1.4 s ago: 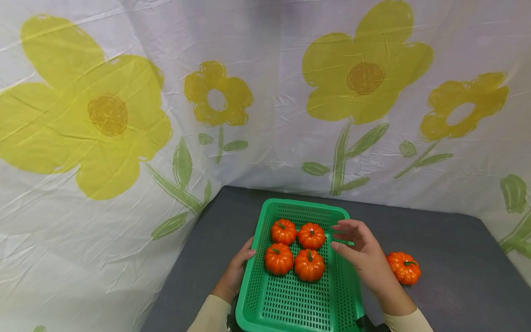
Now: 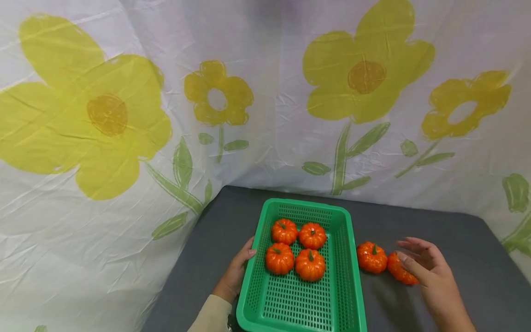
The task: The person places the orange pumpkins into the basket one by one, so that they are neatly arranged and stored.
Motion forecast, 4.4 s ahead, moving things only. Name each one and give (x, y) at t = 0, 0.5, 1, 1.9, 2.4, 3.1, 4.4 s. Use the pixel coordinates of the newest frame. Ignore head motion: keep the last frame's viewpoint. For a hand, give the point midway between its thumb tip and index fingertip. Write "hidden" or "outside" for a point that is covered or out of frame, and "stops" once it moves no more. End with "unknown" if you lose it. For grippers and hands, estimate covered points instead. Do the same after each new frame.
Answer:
right hand: (396, 245) (421, 251) (430, 259) (413, 256) (400, 254) (394, 257) (409, 257)

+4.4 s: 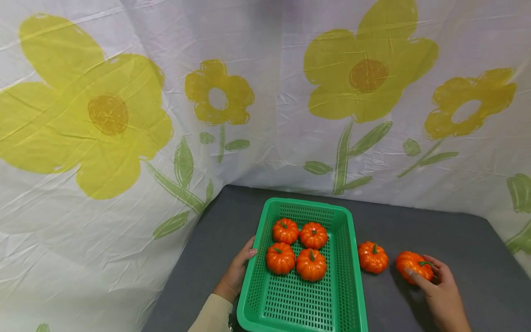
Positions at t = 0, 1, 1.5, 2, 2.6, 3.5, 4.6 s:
small orange pumpkin: (413, 267) (410, 261) (401, 257) (389, 254) (374, 256) (358, 255) (330, 267)
right hand: (411, 257) (404, 254) (394, 252) (383, 250) (368, 254) (351, 255) (325, 267)

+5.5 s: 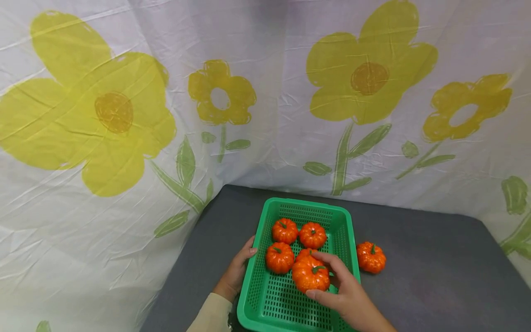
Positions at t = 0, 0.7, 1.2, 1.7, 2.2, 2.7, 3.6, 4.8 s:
small orange pumpkin: (310, 276) (290, 284) (277, 289) (274, 297) stops
right hand: (305, 270) (282, 278) (269, 284) (266, 295) (273, 295) (272, 293) (275, 273) (292, 259)

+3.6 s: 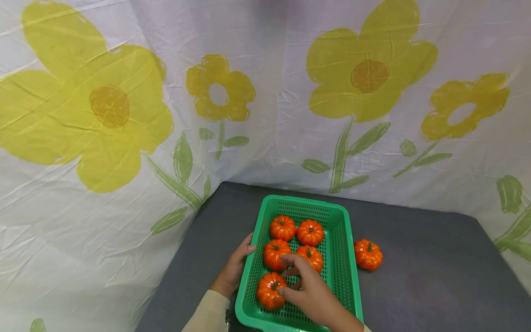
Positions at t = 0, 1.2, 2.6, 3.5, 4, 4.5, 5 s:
right hand: (273, 270) (291, 257) (330, 253) (351, 248) (358, 249) (368, 249) (375, 246)

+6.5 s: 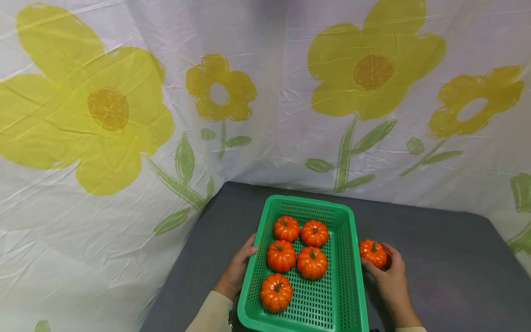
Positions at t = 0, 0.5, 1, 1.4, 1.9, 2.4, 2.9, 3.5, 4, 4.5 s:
right hand: (367, 250) (371, 249) (375, 250) (377, 252) (378, 252) (380, 253) (376, 253) (373, 254) (377, 248) (379, 246)

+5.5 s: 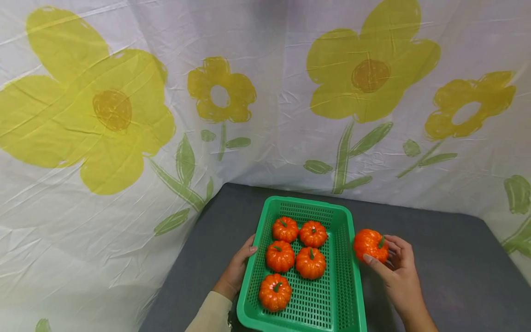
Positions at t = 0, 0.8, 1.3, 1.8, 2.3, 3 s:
small orange pumpkin: (370, 247) (360, 246) (351, 249) (342, 253) (330, 261) (317, 269)
right hand: (370, 243) (358, 245) (349, 250) (339, 255) (327, 264) (314, 272)

